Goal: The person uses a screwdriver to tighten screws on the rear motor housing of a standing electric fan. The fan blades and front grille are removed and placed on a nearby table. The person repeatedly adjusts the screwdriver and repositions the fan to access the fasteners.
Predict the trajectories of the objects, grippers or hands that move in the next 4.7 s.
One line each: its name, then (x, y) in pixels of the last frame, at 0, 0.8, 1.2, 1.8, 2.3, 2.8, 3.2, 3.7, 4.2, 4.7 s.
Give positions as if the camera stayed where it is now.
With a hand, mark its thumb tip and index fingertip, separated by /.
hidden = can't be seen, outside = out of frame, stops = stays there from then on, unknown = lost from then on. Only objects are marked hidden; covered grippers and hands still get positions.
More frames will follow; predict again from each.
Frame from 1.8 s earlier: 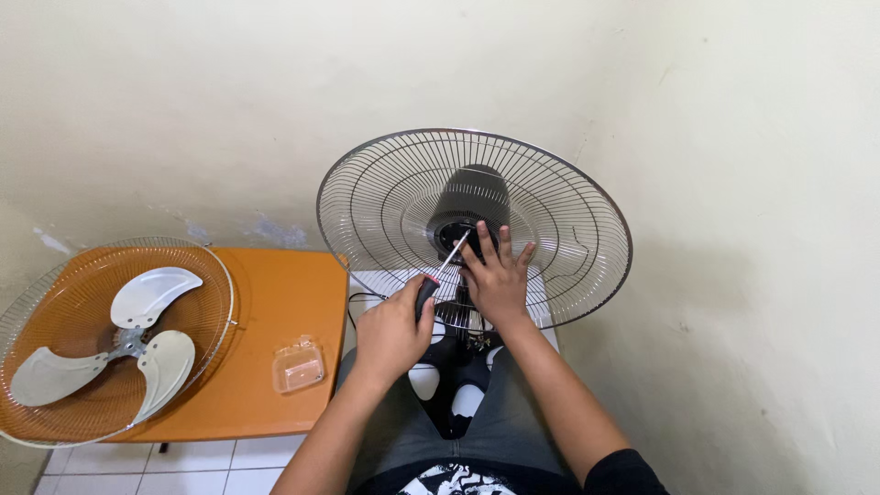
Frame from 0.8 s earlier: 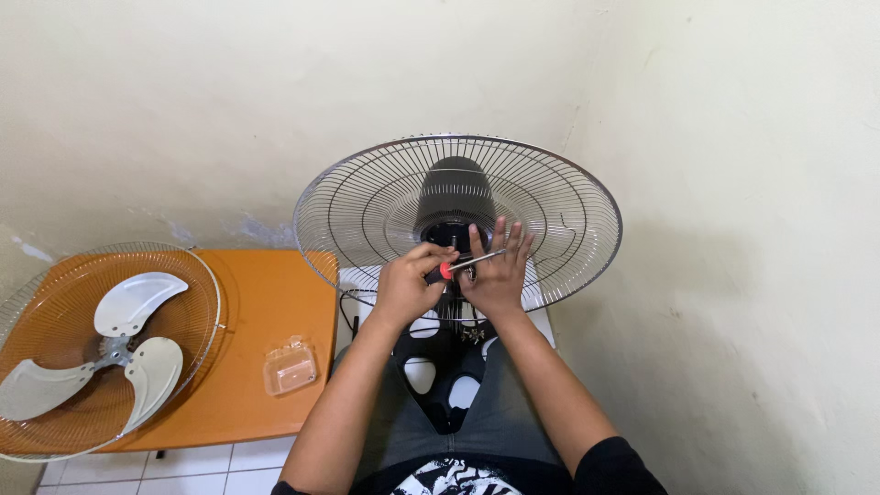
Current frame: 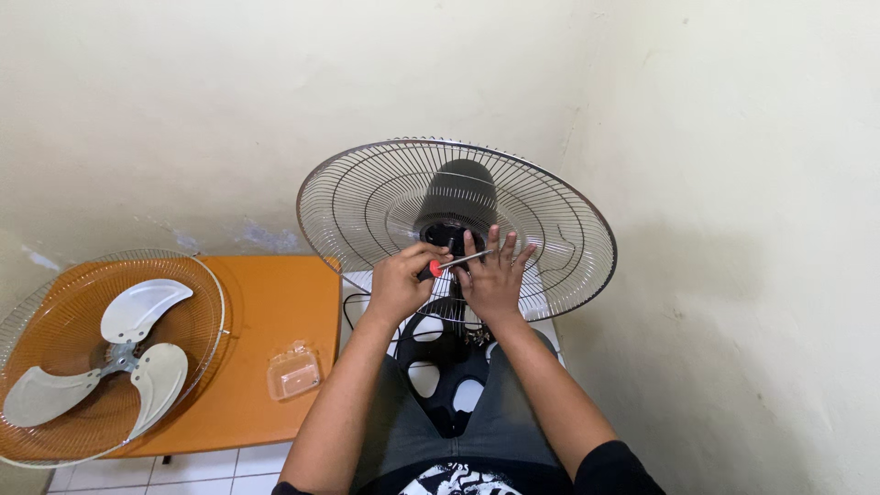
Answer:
black and red screwdriver: (441, 267) (439, 270) (387, 306) (276, 385) (269, 415) (269, 418) (284, 406) (281, 408) (272, 411) (262, 414)
small clear plastic box: (294, 373) (294, 373) (294, 373) (294, 373) (294, 373) (290, 378) (289, 382) (291, 385) (288, 387) (280, 391)
left hand: (437, 268)/(449, 258) (431, 277)/(448, 260) (404, 315)/(407, 308) (296, 386)/(299, 385) (284, 417)/(286, 417) (282, 422)/(280, 414) (296, 410)/(294, 409) (294, 408)/(294, 405) (285, 409)/(282, 408) (276, 412)/(271, 411)
right hand: (455, 266)/(467, 231) (457, 270)/(470, 236) (454, 295)/(464, 260) (383, 368)/(371, 328) (313, 399)/(302, 369) (303, 405)/(291, 376) (304, 407)/(296, 378) (302, 403)/(294, 375) (304, 406)/(293, 374) (315, 386)/(296, 378)

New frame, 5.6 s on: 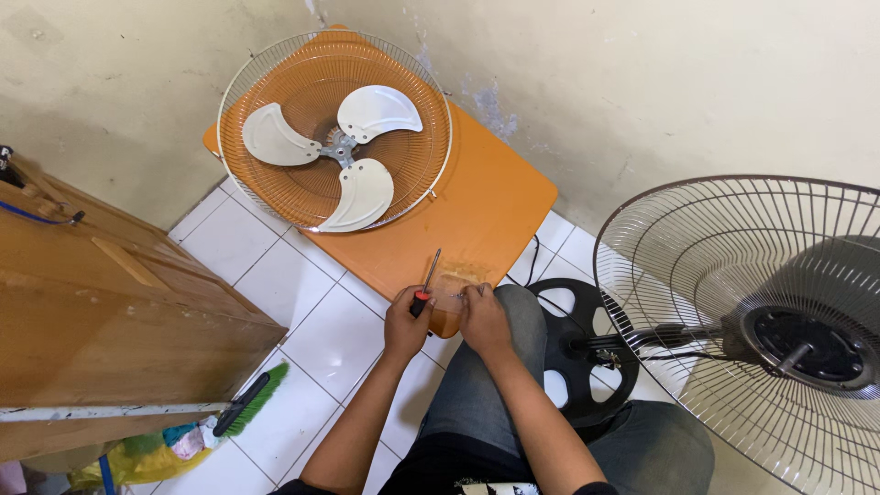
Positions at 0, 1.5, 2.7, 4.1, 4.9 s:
black and red screwdriver: (424, 290) (411, 288) (592, 369) (661, 403) (666, 403)
left hand: (432, 299)/(426, 290) (426, 294)/(420, 292) (587, 381)/(598, 358) (655, 413)/(658, 396) (660, 417)/(666, 396)
right hand: (465, 298)/(465, 293) (462, 299)/(462, 294) (658, 332)/(659, 330) (703, 359)/(692, 343) (710, 359)/(697, 347)

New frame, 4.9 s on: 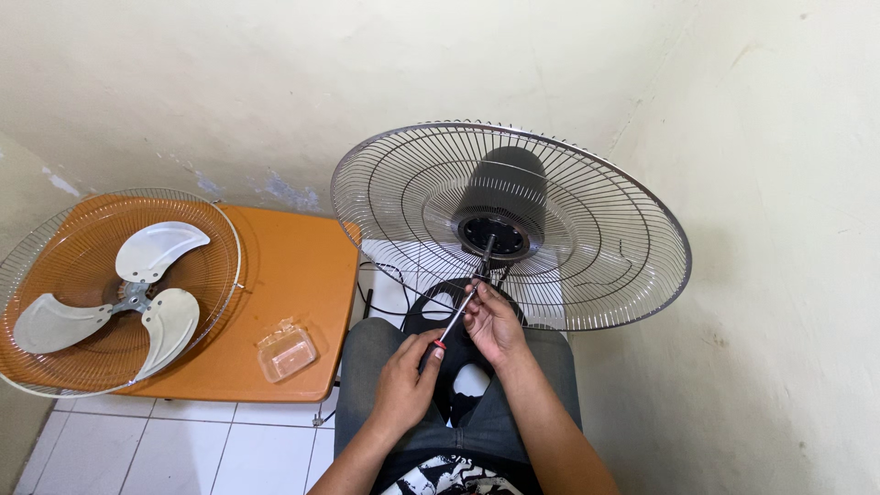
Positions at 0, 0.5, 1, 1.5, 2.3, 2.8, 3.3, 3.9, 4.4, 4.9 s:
black and red screwdriver: (443, 337) (445, 336) (461, 313) (465, 311) (468, 307) (468, 308) (470, 309) (468, 309) (468, 312) (482, 308)
left hand: (441, 350)/(444, 332) (442, 349)/(446, 332) (458, 327)/(461, 311) (463, 324)/(467, 308) (467, 318)/(471, 305) (465, 320)/(470, 305) (467, 321)/(470, 305) (466, 321)/(468, 304) (466, 325)/(467, 306) (479, 322)/(481, 304)
right hand: (484, 285)/(474, 282) (485, 285)/(474, 284) (493, 269)/(482, 268) (494, 265)/(483, 268) (497, 275)/(493, 269) (497, 266)/(483, 265) (499, 261)/(486, 263) (495, 264)/(490, 265) (498, 265)/(491, 268) (515, 261)/(503, 262)

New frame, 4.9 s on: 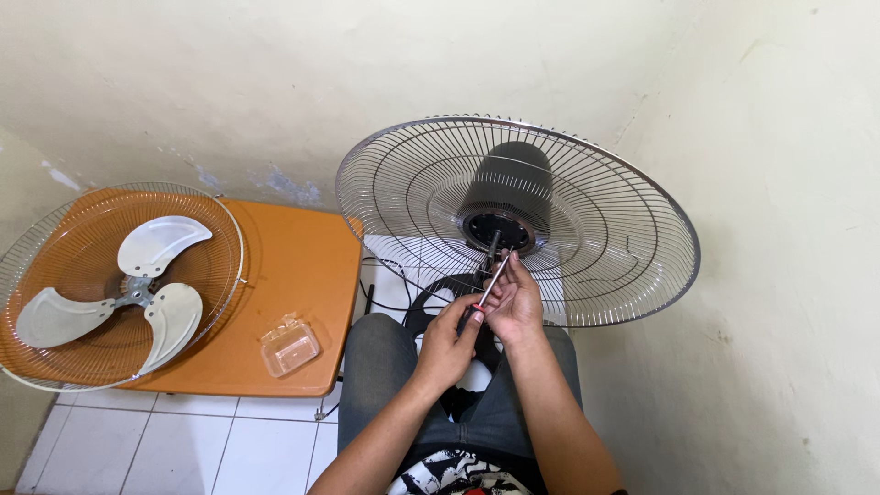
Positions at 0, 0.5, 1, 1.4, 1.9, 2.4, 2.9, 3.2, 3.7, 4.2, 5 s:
black and red screwdriver: (483, 301) (485, 300) (488, 296) (487, 298) (485, 298) (477, 309) (448, 321) (422, 333) (388, 333) (372, 337) (348, 364)
left hand: (480, 314)/(482, 297) (486, 313)/(489, 297) (489, 304)/(489, 285) (487, 310)/(488, 292) (486, 311)/(486, 294) (477, 323)/(475, 291) (452, 336)/(443, 292) (427, 346)/(416, 287) (393, 340)/(385, 298) (375, 341)/(366, 300) (354, 337)/(351, 304)
right hand: (515, 254)/(503, 255) (518, 253)/(507, 254) (520, 250)/(509, 251) (522, 250)/(507, 252) (521, 250)/(511, 256) (508, 262)/(501, 267) (478, 270)/(473, 276) (448, 283)/(446, 284) (409, 300)/(407, 299) (388, 306)/(385, 304) (381, 289)/(372, 285)

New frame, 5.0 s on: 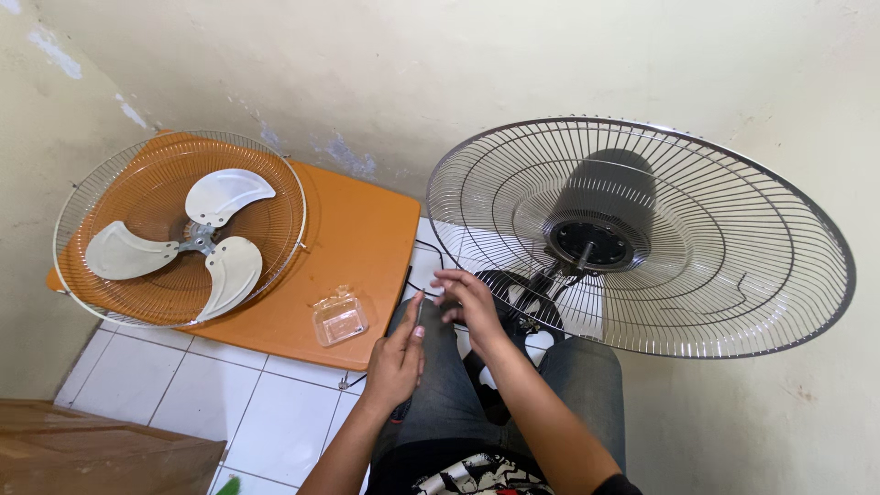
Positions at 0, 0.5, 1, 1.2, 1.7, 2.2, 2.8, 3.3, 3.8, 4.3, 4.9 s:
black and red screwdriver: (410, 355) (401, 343) (398, 349) (416, 349) (479, 359) (507, 366) (520, 326) (517, 326) (517, 328) (524, 332) (529, 318)
black standing fan with rear grille: (598, 232) (600, 234) (610, 233) (608, 229) (619, 235) stops
left hand: (421, 328)/(419, 294) (407, 323)/(400, 288) (405, 321)/(393, 284) (424, 322)/(414, 284) (494, 334)/(491, 294) (528, 340)/(534, 302) (550, 292)/(556, 266) (552, 292)/(562, 265) (556, 287)/(554, 281) (554, 295)/(561, 276) (529, 327)/(524, 328)
right hand: (447, 282)/(437, 275) (408, 304)/(442, 244) (443, 396)/(465, 321) (479, 431)/(492, 354) (556, 442)/(593, 380) (554, 382)/(556, 361) (558, 275)/(549, 270) (563, 271)/(552, 271) (561, 268)/(547, 271) (558, 282)/(539, 281) (549, 275)/(533, 274)

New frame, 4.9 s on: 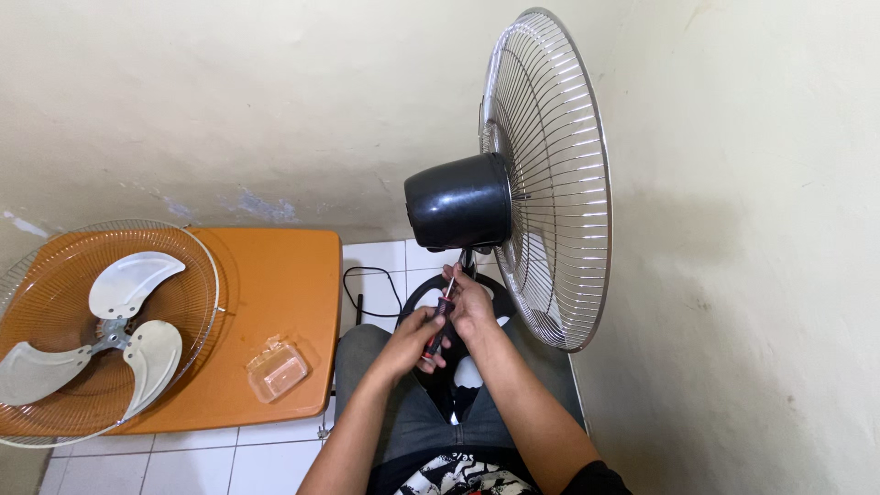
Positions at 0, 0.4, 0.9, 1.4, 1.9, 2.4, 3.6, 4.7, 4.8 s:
left hand: (440, 319)/(442, 321) (443, 326)/(430, 306) (435, 324)/(431, 311) (436, 324)/(428, 312) (430, 322)/(427, 313) (442, 322)/(427, 306) (445, 329)/(434, 303) (433, 326)/(435, 314) (445, 328)/(434, 303)
right hand: (458, 264)/(445, 267) (445, 274)/(444, 280) (452, 278)/(439, 274) (450, 280)/(441, 279) (450, 279)/(447, 280) (445, 275)/(443, 276) (448, 282)/(444, 285) stops

